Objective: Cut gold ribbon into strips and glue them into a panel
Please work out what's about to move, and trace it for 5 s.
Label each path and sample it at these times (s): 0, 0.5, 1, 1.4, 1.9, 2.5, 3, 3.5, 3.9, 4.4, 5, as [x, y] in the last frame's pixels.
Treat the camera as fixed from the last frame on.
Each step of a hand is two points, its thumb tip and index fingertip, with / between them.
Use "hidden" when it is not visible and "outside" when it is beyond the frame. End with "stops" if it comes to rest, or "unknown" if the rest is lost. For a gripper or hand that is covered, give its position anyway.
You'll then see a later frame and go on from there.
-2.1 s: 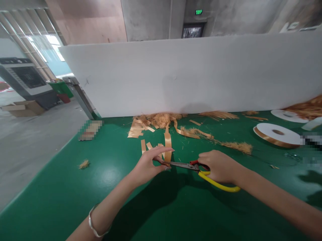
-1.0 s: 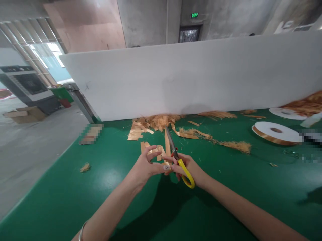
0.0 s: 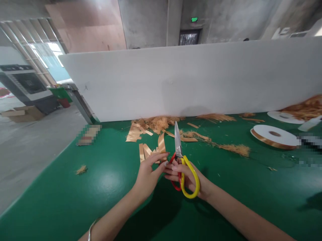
red and yellow handled scissors: [181, 162] [193, 141] [197, 154] [196, 158] [191, 164] [190, 163] [190, 163] [191, 163] [194, 156] [182, 159] [188, 156]
long gold ribbon: [162, 142] [157, 136] [158, 139] [156, 139] [163, 139] [164, 139] [163, 140] [158, 141] [160, 145] [162, 142] [175, 150]
left hand: [167, 161]/[170, 155] [159, 154]/[162, 146] [159, 154]/[163, 147] [158, 154]/[161, 147] [161, 161]/[168, 153] [163, 163]/[169, 155] [162, 163]/[168, 154] [161, 163]/[163, 152] [163, 170]/[153, 151] [169, 164]/[153, 145] [172, 174]/[170, 155]
right hand: [172, 166]/[170, 163] [184, 153]/[191, 145] [192, 158]/[197, 155] [190, 163]/[195, 160] [185, 169]/[191, 166] [185, 169]/[196, 168] [193, 165]/[200, 169] [193, 166]/[203, 169] [191, 158]/[203, 162] [172, 166]/[173, 165] [179, 153]/[182, 161]

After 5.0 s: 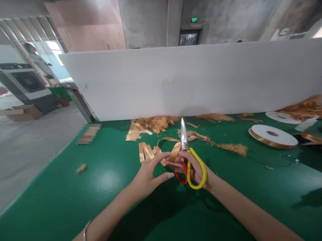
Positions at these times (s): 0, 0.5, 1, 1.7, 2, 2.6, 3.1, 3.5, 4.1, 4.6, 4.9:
red and yellow handled scissors: [187, 155] [186, 154] [190, 149] [197, 142] [197, 140] [188, 162] [185, 164] [186, 164] [186, 163] [193, 150] [180, 157]
long gold ribbon: [174, 149] [163, 146] [173, 156] [164, 142] [163, 142] [162, 143] [161, 142] [162, 142] [161, 144] [161, 148] [166, 147]
left hand: [171, 173]/[170, 154] [168, 166]/[172, 161] [172, 175]/[176, 176] [155, 157]/[159, 154] [154, 155]/[158, 152] [155, 161]/[159, 152] [158, 165]/[163, 156] [159, 165]/[164, 156] [159, 165]/[161, 152] [156, 171]/[150, 149] [169, 163]/[165, 148]
right hand: [178, 152]/[181, 160] [176, 155]/[180, 159] [176, 157]/[185, 155] [189, 148]/[195, 144] [188, 150]/[195, 142] [184, 167]/[190, 164] [181, 171]/[193, 169] [184, 167]/[194, 170] [184, 167]/[194, 169] [186, 155]/[195, 156] [171, 166]/[171, 162]

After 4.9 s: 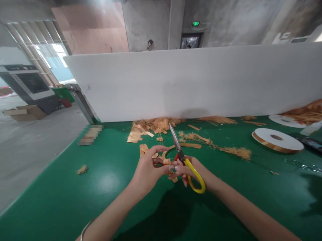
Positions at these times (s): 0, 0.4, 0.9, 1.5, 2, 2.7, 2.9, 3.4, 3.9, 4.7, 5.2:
red and yellow handled scissors: [183, 160] [190, 154] [191, 152] [202, 143] [207, 135] [200, 154] [196, 160] stops
long gold ribbon: [169, 149] [177, 151] [171, 148] [179, 153] [171, 156] [167, 157] [164, 159] [164, 159] [166, 159] stops
left hand: [172, 167]/[167, 151] [167, 153]/[161, 156] [173, 162]/[177, 160] [178, 168]/[182, 167] [169, 156]/[169, 150] [163, 154]/[163, 147] [162, 154]/[164, 148] [162, 156]/[164, 149] [165, 160]/[168, 152] [165, 160]/[168, 153] [165, 160]/[166, 147]
right hand: [174, 170]/[174, 165] [180, 155]/[178, 155] [182, 154]/[182, 154] [191, 146]/[191, 145] [197, 147]/[203, 142] [197, 160]/[205, 160] [192, 166]/[205, 168] [190, 166]/[205, 169] [190, 168]/[205, 169] [195, 165]/[204, 170] [199, 166]/[206, 169]

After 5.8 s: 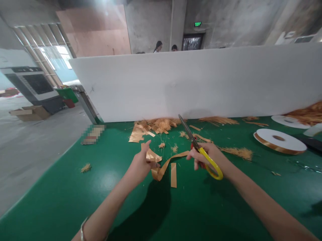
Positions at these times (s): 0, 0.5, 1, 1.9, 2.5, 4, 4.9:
red and yellow handled scissors: [197, 146] [194, 149] [196, 147] [200, 149] [202, 150] [195, 162] [198, 159]
long gold ribbon: [167, 163] [177, 150] [177, 147] [166, 164] [162, 162] [168, 162] [167, 166]
left hand: [161, 163]/[153, 141] [167, 140]/[162, 140] [180, 163]/[173, 159] [165, 152]/[167, 149] [161, 151]/[164, 146] [167, 159]/[173, 153] [165, 159]/[165, 146]
right hand: [187, 154]/[193, 157] [183, 151]/[184, 151] [186, 149]/[186, 149] unknown

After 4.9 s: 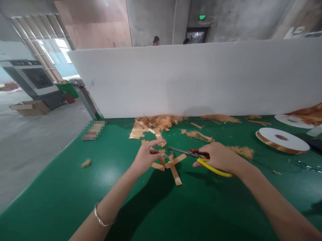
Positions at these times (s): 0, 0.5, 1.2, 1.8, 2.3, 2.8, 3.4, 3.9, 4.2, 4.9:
red and yellow handled scissors: [199, 157] [206, 141] [210, 137] [214, 133] [210, 136] [202, 153] [199, 156] [200, 156] [199, 156] [211, 152]
long gold ribbon: [168, 163] [168, 168] [187, 141] [178, 152] [165, 145] [163, 146] [169, 149] [169, 149] [168, 148] [148, 179]
left hand: [166, 156]/[166, 143] [165, 158]/[155, 139] [180, 145]/[172, 145] [177, 150]/[185, 149] [169, 145]/[170, 139] [166, 147]/[169, 138] [172, 152]/[177, 143] [172, 152]/[177, 143] [173, 153]/[177, 144] [152, 161]/[145, 148]
right hand: [193, 164]/[209, 163] [196, 145]/[194, 147] [205, 128]/[206, 144] [205, 134]/[206, 141] [199, 144]/[210, 138] [196, 160]/[204, 158] [192, 163]/[208, 162] [192, 162]/[209, 163] [195, 158]/[208, 162] [206, 156]/[219, 162]

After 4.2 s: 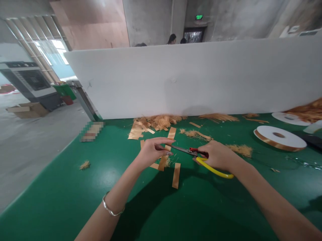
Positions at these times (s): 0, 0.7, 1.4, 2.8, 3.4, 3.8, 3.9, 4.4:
red and yellow handled scissors: [198, 155] [209, 152] stops
long gold ribbon: [167, 149] [147, 180] hidden hidden hidden hidden hidden hidden
pile of cut gold ribbon strips: [153, 163] [153, 163] [144, 153] [161, 172] [160, 183] [131, 186] [131, 186] [127, 188]
left hand: [171, 153]/[176, 144] [150, 162]/[144, 149] [144, 148]/[144, 144] [161, 168]/[158, 153] [169, 200]/[171, 171] [140, 196]/[139, 172] [140, 195]/[137, 171] [134, 193]/[133, 171]
right hand: [194, 158]/[207, 162] [205, 155]/[217, 161] [158, 160]/[158, 161] [175, 209]/[173, 173] [181, 169]/[178, 153] [194, 169]/[189, 155] [189, 186]/[180, 166] [162, 132]/[159, 124]

